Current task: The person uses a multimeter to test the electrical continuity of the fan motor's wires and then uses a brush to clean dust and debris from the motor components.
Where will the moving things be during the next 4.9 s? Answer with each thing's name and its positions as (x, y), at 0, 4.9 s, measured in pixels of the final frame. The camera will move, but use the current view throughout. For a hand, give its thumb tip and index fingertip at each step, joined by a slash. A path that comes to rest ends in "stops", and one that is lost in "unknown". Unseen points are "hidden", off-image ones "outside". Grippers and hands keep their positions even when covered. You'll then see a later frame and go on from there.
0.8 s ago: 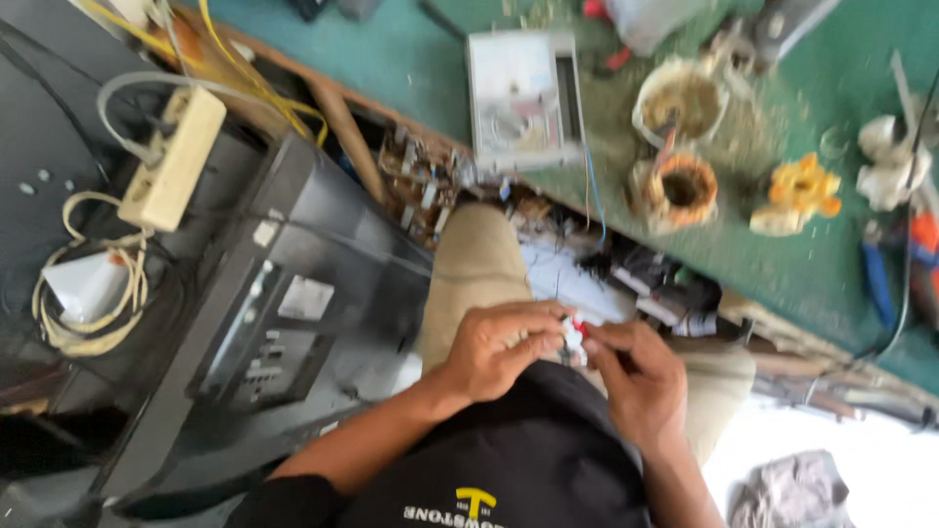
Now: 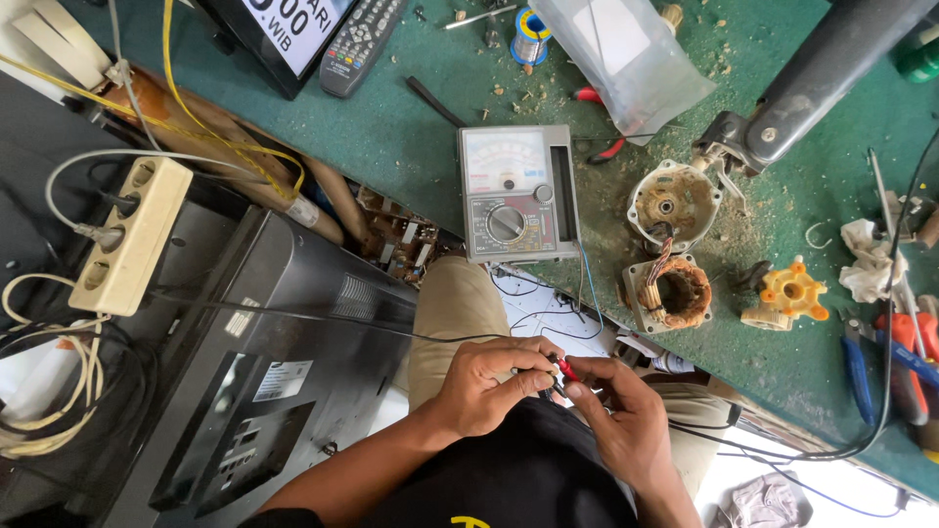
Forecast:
black power plug with cord: (555, 387) (522, 378)
red multimeter probe: (568, 371) (584, 385)

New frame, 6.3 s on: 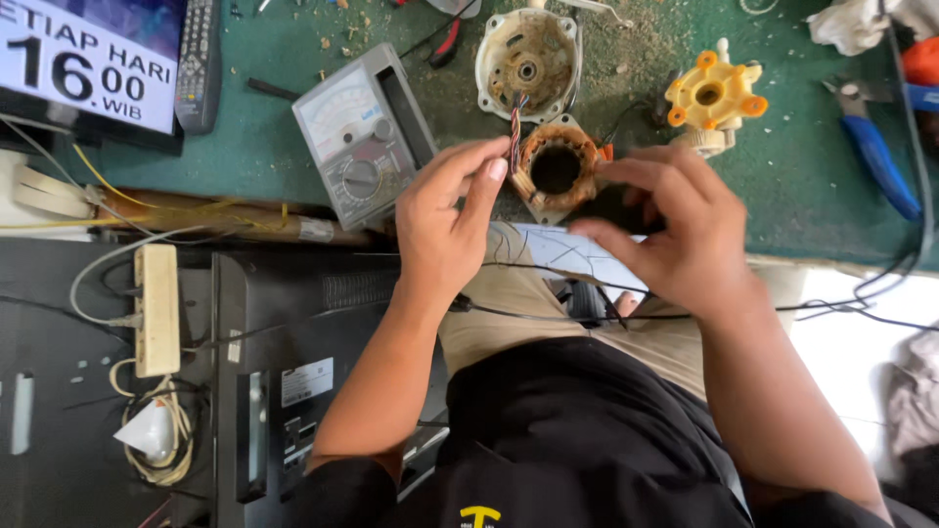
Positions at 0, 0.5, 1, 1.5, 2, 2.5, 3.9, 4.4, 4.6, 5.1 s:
left hand: (494, 172)/(505, 148) (511, 160)/(517, 148) (521, 146)/(517, 146) (522, 145)/(521, 147) (527, 148)/(527, 145) (527, 147)/(526, 146) (498, 173)/(512, 158) (502, 86)/(470, 92) (484, 86)/(454, 87) (494, 87)/(473, 57)
right hand: (576, 237)/(604, 178) (582, 218)/(607, 165) (597, 218)/(617, 161) (548, 241)/(559, 155) (545, 240)/(551, 153) (563, 254)/(609, 106) (544, 242)/(599, 121) (537, 254)/(597, 107) (574, 118)/(585, 66) (567, 112)/(548, 32)

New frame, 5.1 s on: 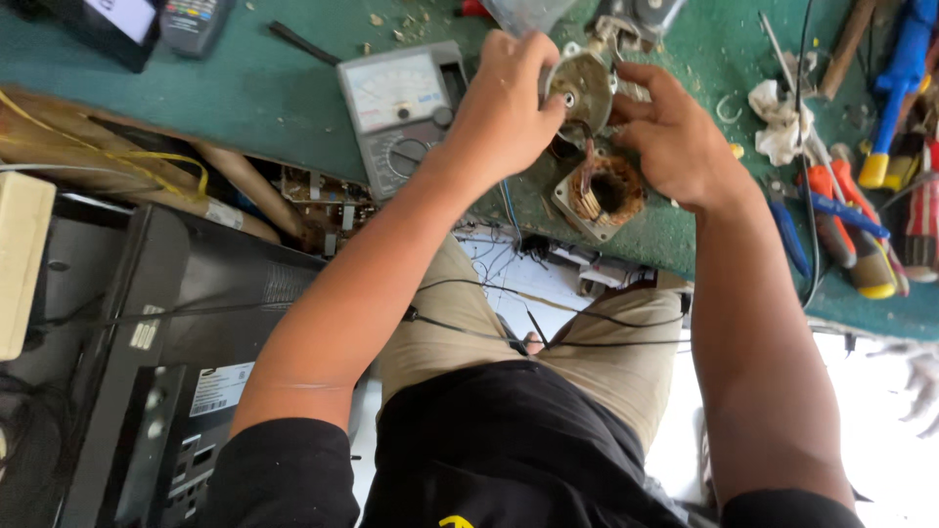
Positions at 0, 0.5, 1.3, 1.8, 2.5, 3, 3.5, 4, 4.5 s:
yellow plastic gearbox: (712, 163) (704, 162) (691, 149) (683, 141) (690, 112) stops
thin black rod: hidden hidden hidden hidden hidden hidden hidden (534, 39) (551, 144)
left hand: (558, 111)/(552, 79) (560, 125)/(556, 73) (550, 119)/(554, 64) (558, 131)/(563, 53) (551, 209)/(568, 170) (563, 219)/(573, 183) (575, 214)/(573, 180) (498, 103)/(512, 109) (477, 31)/(496, 36)
right hand: (623, 147)/(616, 82) (680, 159)/(678, 130) (642, 125)/(635, 122) (664, 177)/(694, 108) (584, 246)/(658, 143) (599, 235)/(659, 132) (597, 235)/(640, 143) (594, 252)/(653, 149) (603, 253)/(661, 152)

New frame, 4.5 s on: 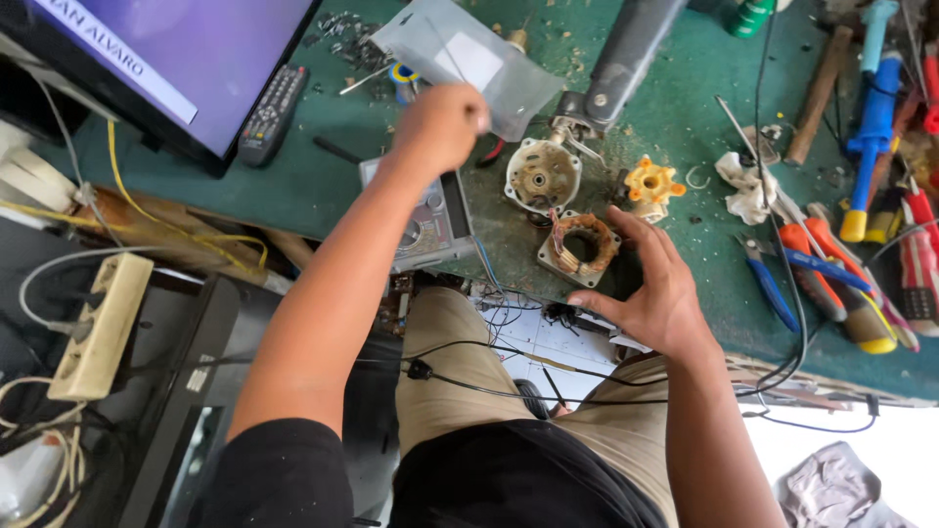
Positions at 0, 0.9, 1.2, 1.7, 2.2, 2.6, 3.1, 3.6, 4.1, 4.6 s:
paintbrush with red-tipped handle: hidden hidden hidden hidden hidden outside outside (881, 268) (721, 217) (697, 193)
gray analog multimeter: (425, 217) (425, 217) (425, 217) (425, 217) (414, 202) (386, 180) stops
thin black rod: (510, 220) (542, 364) (473, 339) (466, 291) (423, 250) (393, 222) (452, 220) (517, 218) (565, 236) hidden
left hand: (465, 136)/(481, 138) (525, 386)/(535, 375) (485, 350)/(494, 340) (489, 313)/(500, 300) (451, 279)/(467, 271) (404, 279)/(402, 271) (519, 271)/(506, 207) (543, 278)/(533, 231) (546, 267)/(560, 240) (547, 267)/(558, 239)
right hand: (574, 311)/(616, 223) (572, 357)/(578, 343) (576, 322)/(613, 285) (545, 275)/(543, 269) outside outside (919, 224)/(934, 212) unknown

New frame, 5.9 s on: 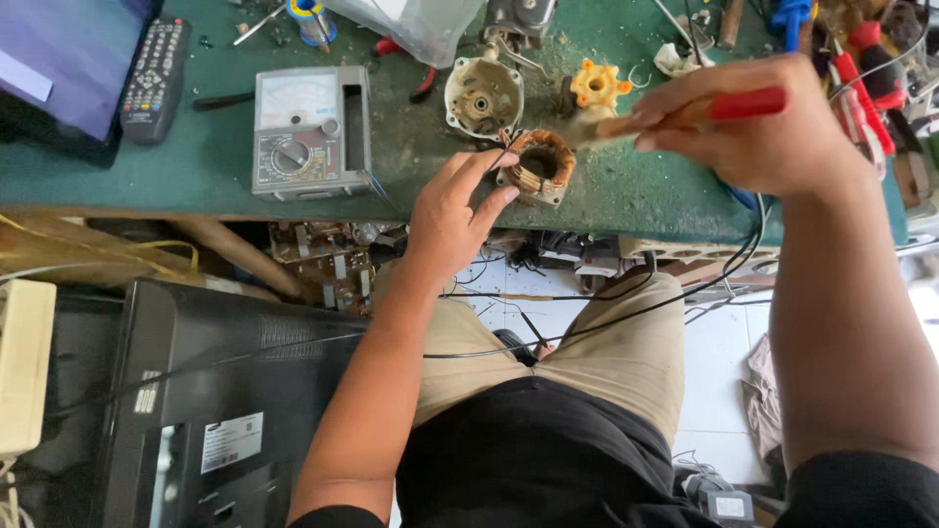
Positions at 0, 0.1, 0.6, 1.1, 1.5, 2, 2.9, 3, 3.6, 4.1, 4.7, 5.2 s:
copper-wound motor stator: (537, 166) (536, 163) (540, 163) (537, 166) (530, 171) (521, 176) (521, 176) (521, 176) (521, 176) (523, 172) (540, 166) (540, 166)
paintbrush with red-tipped handle: (660, 120) (671, 162) (635, 224) (675, 193) (513, 177) (600, 216) (513, 136) (517, 99) (505, 119) (636, 30) (592, 36) (598, 90)
thin black rod: (503, 150) (501, 150) (502, 147) (488, 159) (421, 143) (405, 150) (378, 164) (374, 165) (382, 151) (440, 127) (469, 151) (486, 158)
left hand: (512, 196)/(513, 164) (511, 195)/(512, 163) (508, 194)/(514, 165) (496, 187)/(509, 155) (443, 158)/(458, 154) (469, 156)/(480, 163) (405, 174)/(412, 156) (401, 175)/(409, 156) (417, 170)/(421, 153) (459, 173)/(465, 151) (510, 191)/(493, 179) (527, 197)/(504, 183)
right hand: (646, 152)/(650, 128) (648, 199)/(640, 174) (619, 246)/(604, 237) (640, 221)/(645, 203) (482, 187)/(510, 187) (548, 225)/(564, 220) (495, 151)/(492, 172) (471, 114)/(483, 131) (479, 162)/(469, 161) (639, 46)/(652, 57) (550, 45)/(572, 39) (577, 84)/(595, 82)

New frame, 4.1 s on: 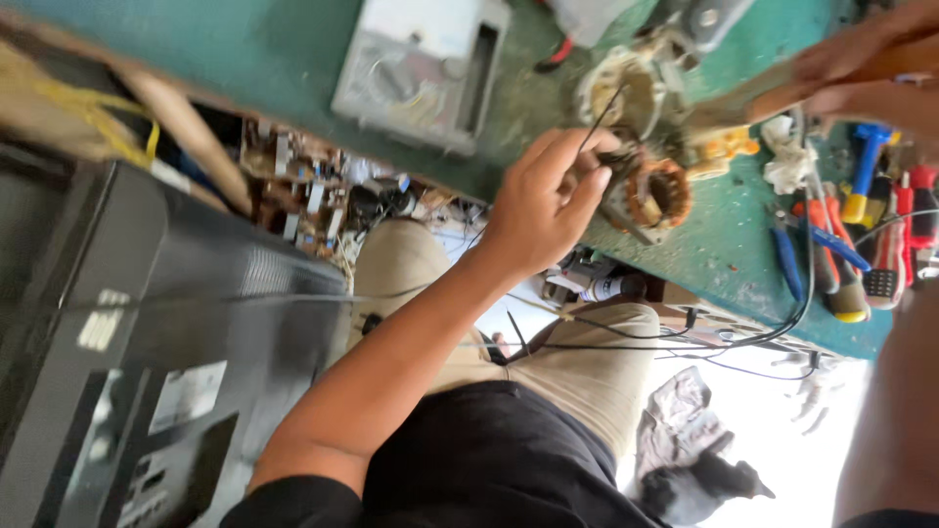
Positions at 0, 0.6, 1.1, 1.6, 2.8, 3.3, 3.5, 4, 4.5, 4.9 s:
copper-wound motor stator: (647, 197) (654, 192) (655, 193) (653, 191) (652, 192) (652, 192) (652, 192) (652, 192) (661, 184) (676, 178)
paintbrush with red-tipped handle: (785, 91) (778, 89) (740, 142) (717, 176) (895, 207) (869, 200) (858, 197) (824, 189) stops
thin black rod: (602, 117) (607, 153) (622, 168) (605, 170) (542, 68) (548, 78) (550, 82) (530, 171) (581, 200) (589, 189)
left hand: (601, 176)/(615, 154) (633, 213)/(616, 192) (645, 225)/(627, 201) (639, 224)/(621, 199) (590, 118)/(580, 114) (550, 119)/(575, 103) (551, 105)/(573, 111) (585, 146)/(588, 126) (566, 221)/(572, 217) (578, 209)/(590, 203)
right hand: (798, 112)/(797, 127) (768, 83)/(787, 85) (757, 132)/(767, 136) (760, 189)/(753, 188) outside/(909, 148) unknown

